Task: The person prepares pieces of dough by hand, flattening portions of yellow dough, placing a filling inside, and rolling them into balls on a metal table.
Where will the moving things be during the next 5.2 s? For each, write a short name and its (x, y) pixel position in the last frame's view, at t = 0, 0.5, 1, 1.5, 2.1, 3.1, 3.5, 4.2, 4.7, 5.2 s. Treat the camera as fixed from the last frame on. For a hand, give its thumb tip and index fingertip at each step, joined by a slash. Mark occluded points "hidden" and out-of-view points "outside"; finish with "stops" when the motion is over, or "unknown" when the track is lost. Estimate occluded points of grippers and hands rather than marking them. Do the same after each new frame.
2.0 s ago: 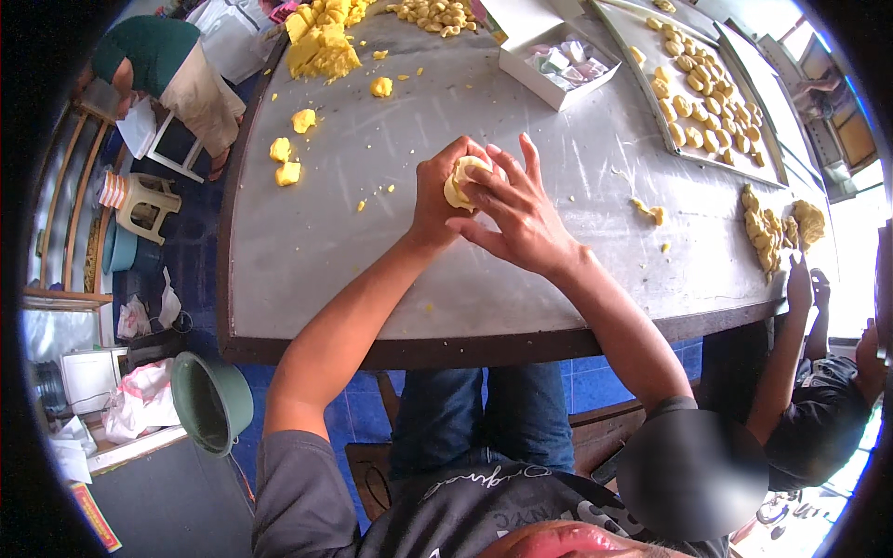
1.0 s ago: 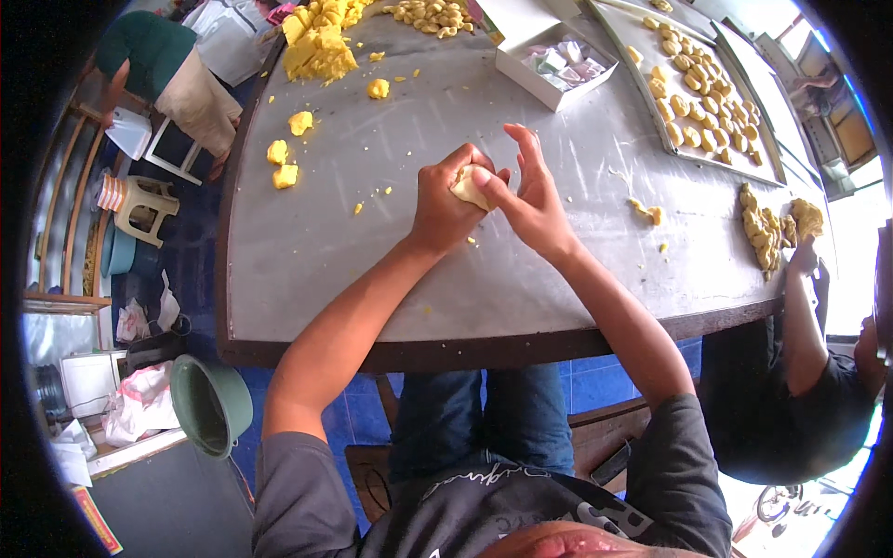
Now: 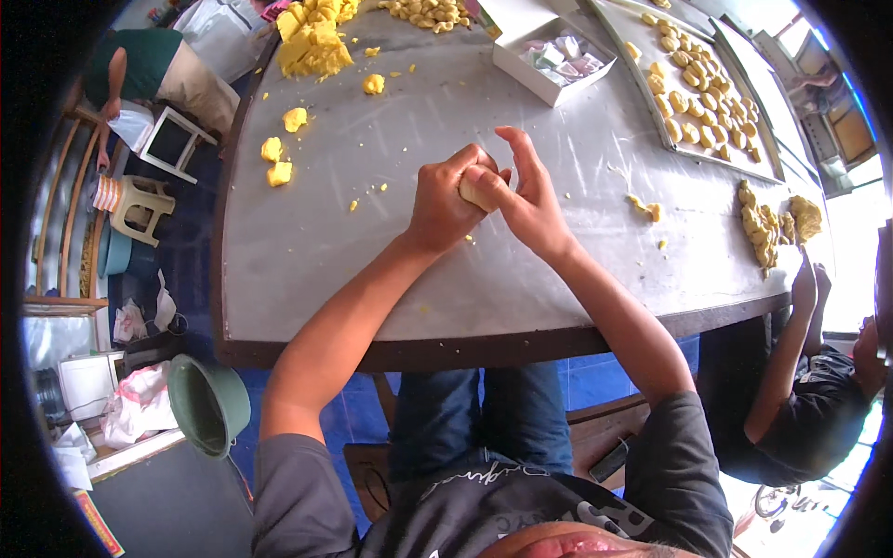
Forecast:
left hand: (507, 177)/(487, 176) (504, 181)/(485, 176) (506, 184)/(487, 178) (507, 197)/(493, 181) (503, 189)/(496, 175) (491, 195)/(487, 184) (509, 212)/(494, 198) stops
right hand: (467, 177)/(493, 132) (464, 188)/(485, 136) (471, 181)/(489, 131) (480, 181)/(482, 138) (473, 186)/(472, 146) (473, 208)/(465, 187) (477, 200)/(488, 123) (475, 199)/(490, 128) (474, 197)/(488, 130) (483, 182)/(486, 130)

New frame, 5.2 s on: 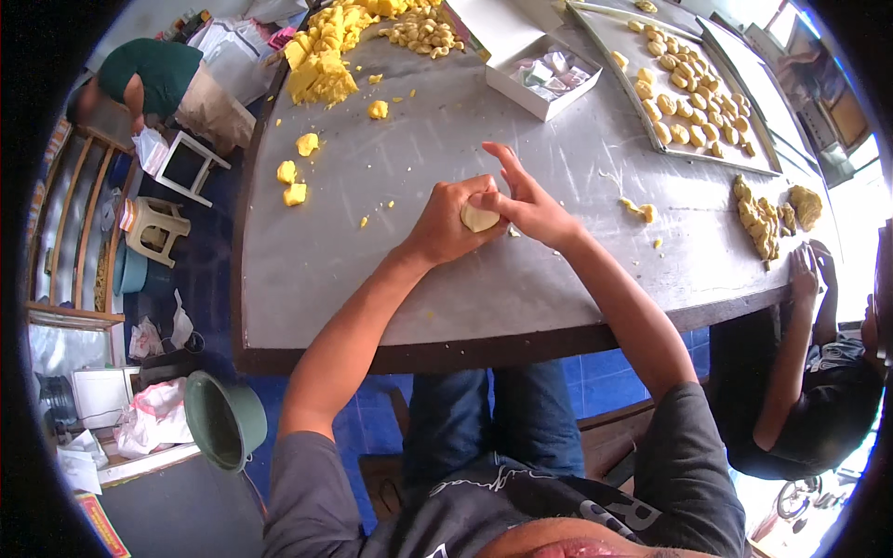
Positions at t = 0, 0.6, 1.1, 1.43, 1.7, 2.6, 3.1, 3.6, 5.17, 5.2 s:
pale yellow dough ball: (480, 213) (450, 195) (440, 199) (447, 202) (443, 198) (432, 195) (445, 198) (452, 189) (437, 180) (435, 180)
left hand: (509, 218)/(490, 205) (481, 217)/(484, 167) (454, 218)/(459, 195) (459, 219)/(467, 188) (458, 214)/(466, 183) (455, 205)/(451, 180) (460, 211)/(451, 181) (467, 204)/(460, 178) (468, 196)/(444, 126) (468, 196)/(442, 126)
right hand: (481, 194)/(483, 147) (512, 153)/(520, 121) (506, 158)/(508, 132) (510, 155)/(511, 128) (513, 154)/(514, 130) (513, 157)/(514, 134) (514, 156)/(518, 132) (515, 156)/(517, 131) (522, 151)/(523, 129) (521, 152)/(522, 129)

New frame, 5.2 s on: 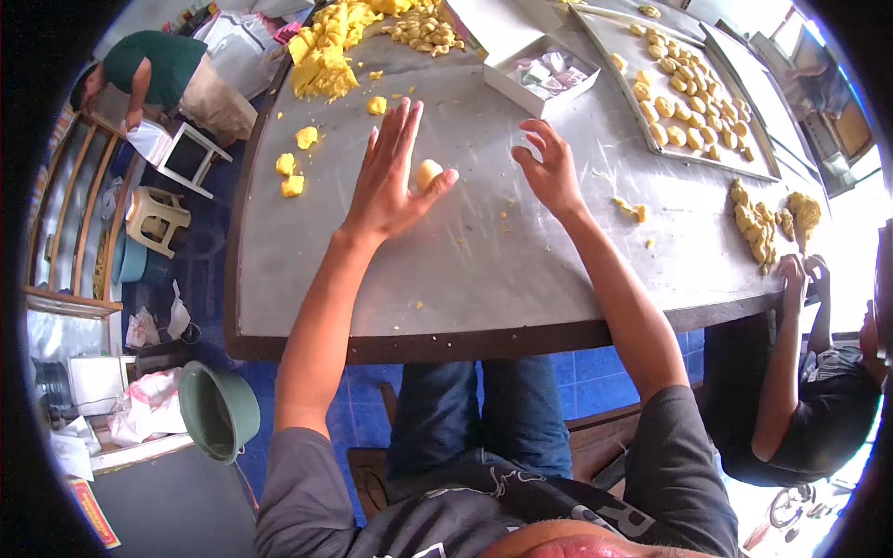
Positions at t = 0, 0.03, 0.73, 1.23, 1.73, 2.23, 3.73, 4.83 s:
left hand: (460, 191)/(438, 121) (460, 190)/(437, 121) (472, 214)/(448, 137) (476, 206)/(450, 133) (457, 202)/(438, 137) (447, 191)/(448, 162) (459, 200)/(457, 152) (450, 202)/(455, 170)

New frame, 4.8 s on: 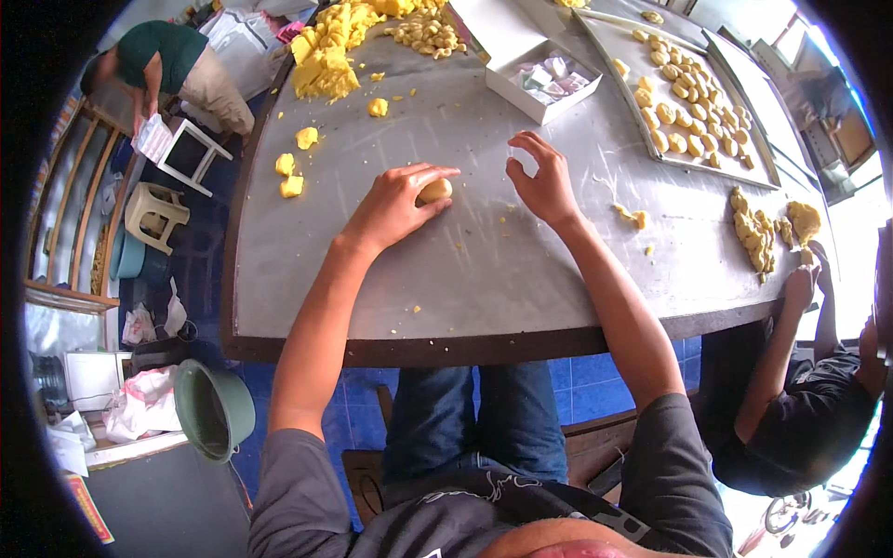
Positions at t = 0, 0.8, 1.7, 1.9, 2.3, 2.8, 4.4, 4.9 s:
left hand: (450, 206)/(456, 174) (453, 202)/(451, 159) (441, 211)/(442, 178) (442, 212)/(441, 181) (439, 207)/(442, 174) (440, 214)/(447, 189) (441, 222)/(442, 176) (447, 224)/(428, 169)
right hand: (514, 163)/(511, 144) (514, 163)/(512, 143) (511, 165)/(507, 147) (511, 166)/(506, 147) (510, 166)/(507, 148) (507, 166)/(503, 148) (503, 170)/(496, 154) (504, 172)/(498, 155)

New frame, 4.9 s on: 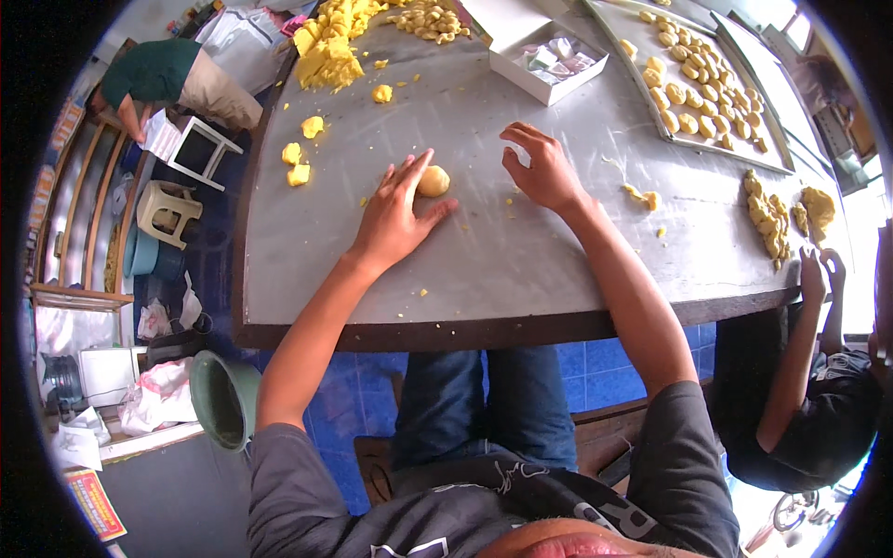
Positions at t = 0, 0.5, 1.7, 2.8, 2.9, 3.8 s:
pale yellow dough ball: (433, 181) (434, 179) (438, 168) (420, 168) (419, 168) (424, 157)
left hand: (452, 207)/(431, 152) (444, 195)/(438, 147) (449, 178)/(454, 147) (441, 187)/(435, 158) (439, 188)/(430, 162) (429, 173)/(435, 148)

